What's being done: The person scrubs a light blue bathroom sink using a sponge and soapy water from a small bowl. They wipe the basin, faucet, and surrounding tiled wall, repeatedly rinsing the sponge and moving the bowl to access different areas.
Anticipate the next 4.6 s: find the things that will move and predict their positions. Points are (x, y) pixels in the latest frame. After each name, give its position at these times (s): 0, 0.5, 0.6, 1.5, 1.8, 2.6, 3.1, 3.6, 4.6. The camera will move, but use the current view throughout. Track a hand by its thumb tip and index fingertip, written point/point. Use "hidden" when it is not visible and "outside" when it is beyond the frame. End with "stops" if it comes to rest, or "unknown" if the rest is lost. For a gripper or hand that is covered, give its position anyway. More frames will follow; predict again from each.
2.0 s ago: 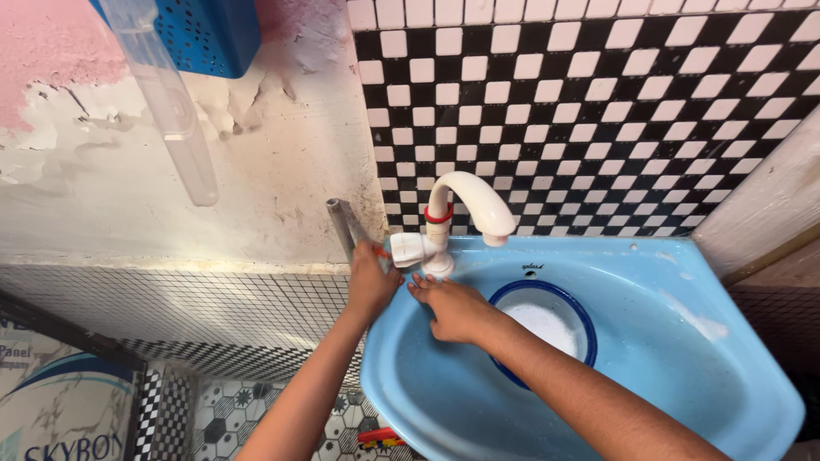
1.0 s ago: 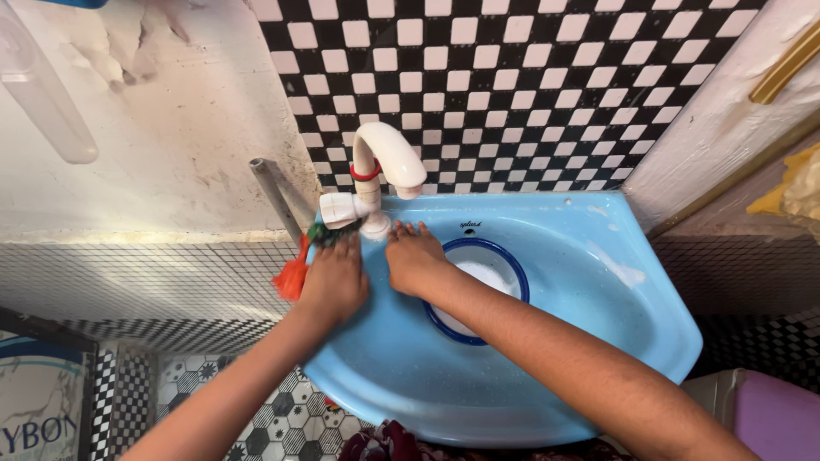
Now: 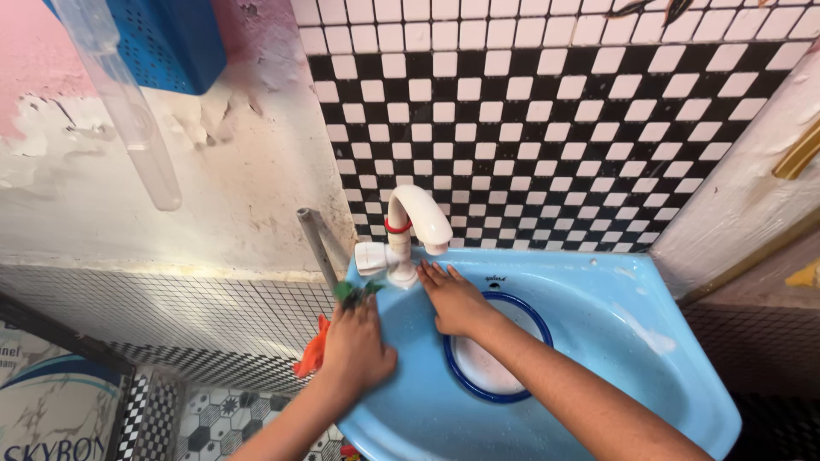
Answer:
orange and green scrubbing sponge: (328, 328) (342, 295) (334, 301) (481, 295) (497, 342) (491, 335) (492, 313) (485, 311) (491, 318)
left hand: (389, 342)/(367, 288) (411, 319)/(383, 279) (397, 318)/(378, 269) (477, 292)/(481, 272) (485, 366)/(488, 328) (488, 332)/(496, 324) (500, 310)/(492, 273) (458, 268)/(507, 307) (500, 305)/(502, 303)
right hand: (444, 315)/(422, 265) (442, 315)/(423, 267) (447, 316)/(430, 264) (523, 322)/(510, 310) (521, 320)/(526, 316) (515, 309)/(497, 300) (501, 313)/(489, 289) (501, 308)/(501, 296) (503, 283)/(498, 287)

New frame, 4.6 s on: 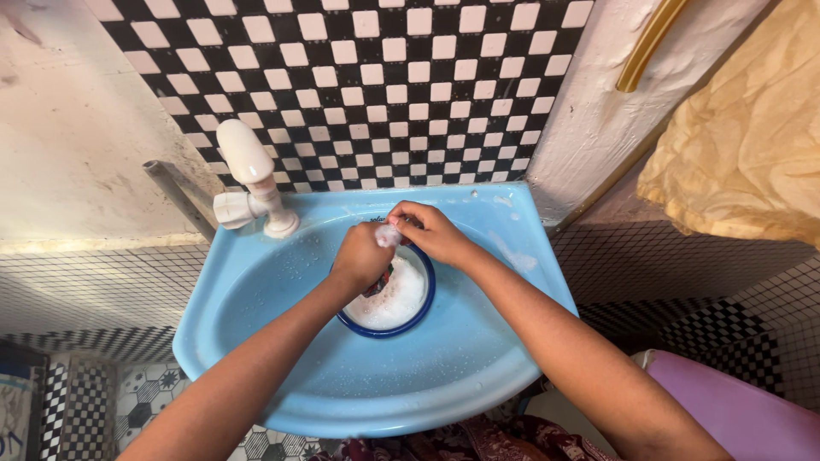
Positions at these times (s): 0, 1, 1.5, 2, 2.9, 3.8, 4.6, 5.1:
orange and green scrubbing sponge: (383, 259) (243, 306) (234, 303) (254, 357) (372, 380) (408, 389) (542, 339) (580, 297)
left hand: (389, 244)/(394, 242) (235, 310)/(261, 288) (228, 304)/(237, 299) (258, 343)/(253, 339) (374, 376)/(365, 375) (428, 383)/(395, 388) (569, 338)/(544, 309) (569, 302)/(589, 297)
right hand: (391, 222)/(388, 227) (351, 280)/(352, 277) (307, 321)/(307, 318) (316, 324)/(314, 322) (332, 298)/(329, 297) (351, 266)/(350, 267) (533, 242)/(527, 232) (631, 214)/(571, 183)

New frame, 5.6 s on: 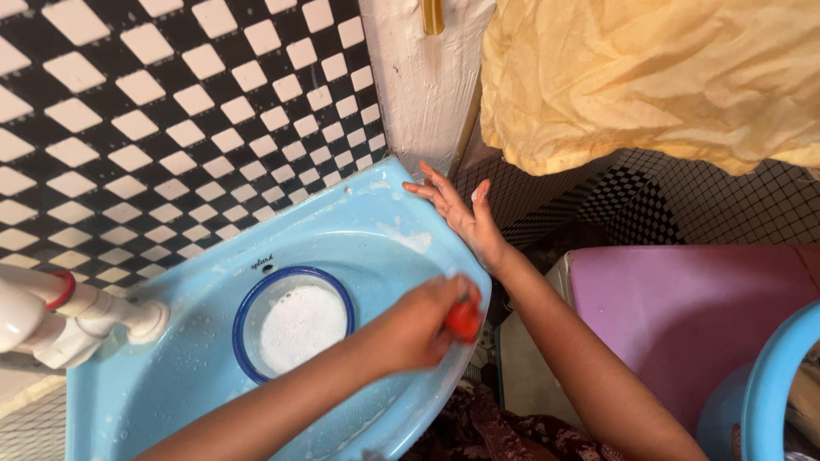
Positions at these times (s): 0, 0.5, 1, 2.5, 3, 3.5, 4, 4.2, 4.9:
orange and green scrubbing sponge: (463, 319) (429, 224) (465, 249) (449, 252) (435, 228) (438, 252) (467, 295) (444, 341) (454, 320)
left hand: (444, 318)/(463, 298) (438, 241)/(445, 227) (466, 262)/(459, 247) (449, 263)/(454, 245) (440, 241)/(434, 221) (437, 258)/(432, 234) (459, 302)/(459, 293) (445, 339)/(452, 332) (452, 325)/(458, 322)
right hand: (491, 182)/(419, 164) (518, 171)/(434, 155) (519, 169)/(436, 154) (481, 181)/(419, 169) (472, 164)/(413, 158) (432, 156)/(383, 158) (422, 141)/(374, 160) (414, 142)/(372, 165) (407, 150)/(370, 180)

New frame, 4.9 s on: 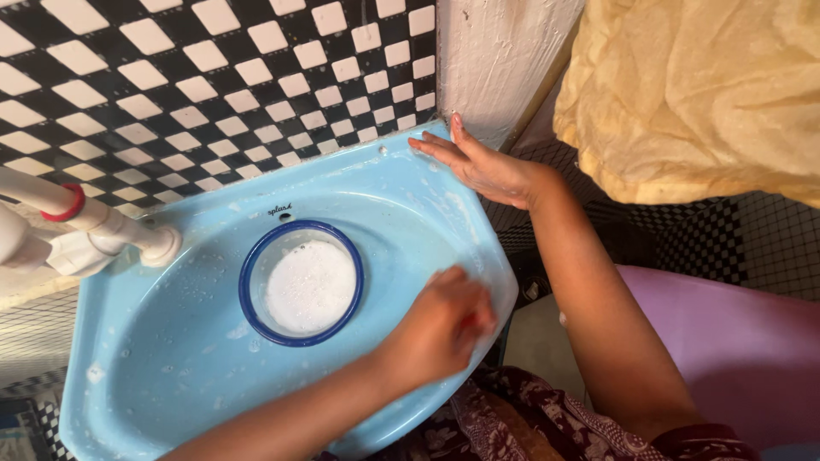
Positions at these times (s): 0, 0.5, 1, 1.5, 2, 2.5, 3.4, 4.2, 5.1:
orange and green scrubbing sponge: (474, 321) (426, 171) (422, 199) (209, 260) (288, 284) (337, 317) (305, 292) (274, 264) (276, 245)
small clear bowl with blue rim: (301, 283) (301, 283) (301, 283) (301, 283) (310, 292) (322, 323) (307, 324) stops
left hand: (470, 325)/(478, 326) (428, 171)/(432, 163) (430, 186)/(424, 171) (257, 236)/(252, 218) (319, 314)/(314, 276) (326, 338)/(330, 304) (317, 297)/(285, 260) (270, 277)/(271, 260) (275, 257)/(274, 244)
right hand: (460, 121)/(411, 145) (473, 112)/(420, 134) (475, 111)/(419, 136) (388, 184)/(395, 157) (349, 269)/(351, 229) (370, 297)/(370, 287) (324, 283)/(351, 281) (313, 262)/(331, 257) (308, 279)/(326, 269)

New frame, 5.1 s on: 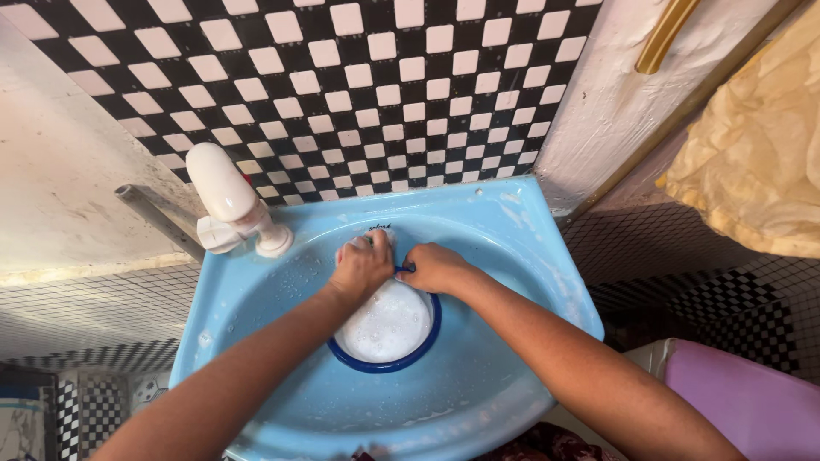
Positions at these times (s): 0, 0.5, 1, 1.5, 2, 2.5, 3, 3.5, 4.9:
orange and green scrubbing sponge: (372, 246) (370, 242) (352, 234) (367, 251) (342, 250) (385, 246) (372, 237) (356, 239) (348, 235)
small clear bowl with blue rim: (383, 320) (384, 322) (409, 301) (518, 210) (522, 212) (517, 218) stops
left hand: (368, 256)/(369, 245) (363, 258)/(368, 244) (360, 230)/(359, 220) (365, 265)/(365, 238) (317, 267)/(333, 243) (380, 263)/(384, 250) (357, 256)/(368, 233) (345, 250)/(349, 238) (342, 244)/(342, 237)
right hand: (400, 281)/(412, 275) (415, 286)/(406, 274) (452, 281)/(435, 249) (563, 210)/(560, 184) (568, 196)/(579, 167) (410, 352)/(411, 329) (423, 337)/(427, 318) (426, 338)/(430, 321) (422, 343)/(425, 326)

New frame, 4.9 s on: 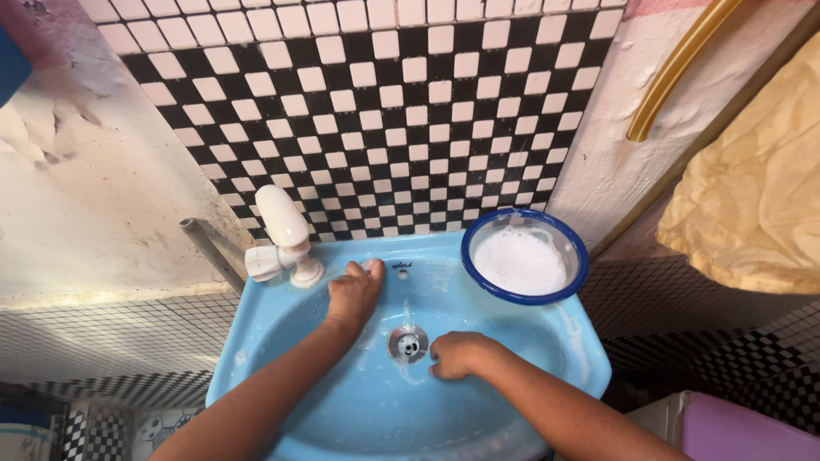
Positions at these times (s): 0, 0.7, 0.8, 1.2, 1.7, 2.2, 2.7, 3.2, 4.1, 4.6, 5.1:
orange and green scrubbing sponge: (372, 269) (412, 282) (411, 288) (337, 311) (325, 307) (323, 301) (361, 287) (389, 282) (333, 306) (340, 299) (327, 309)
left hand: (365, 277)/(366, 270) (401, 291)/(412, 275) (398, 311)/(415, 283) (340, 324)/(347, 310) (324, 318)/(336, 305) (321, 305)/(326, 299) (359, 300)/(367, 291) (377, 292)/(385, 286) (327, 314)/(334, 314) (334, 309)/(336, 302) (324, 316)/(334, 309)
right hand: (435, 373)/(438, 359) (433, 357)/(435, 300) (434, 360)/(435, 303) (436, 360)/(433, 306) (436, 360)/(433, 306) (434, 359)/(434, 305) (436, 359)/(434, 306) (436, 362)/(434, 308) (435, 368)/(429, 315) stops

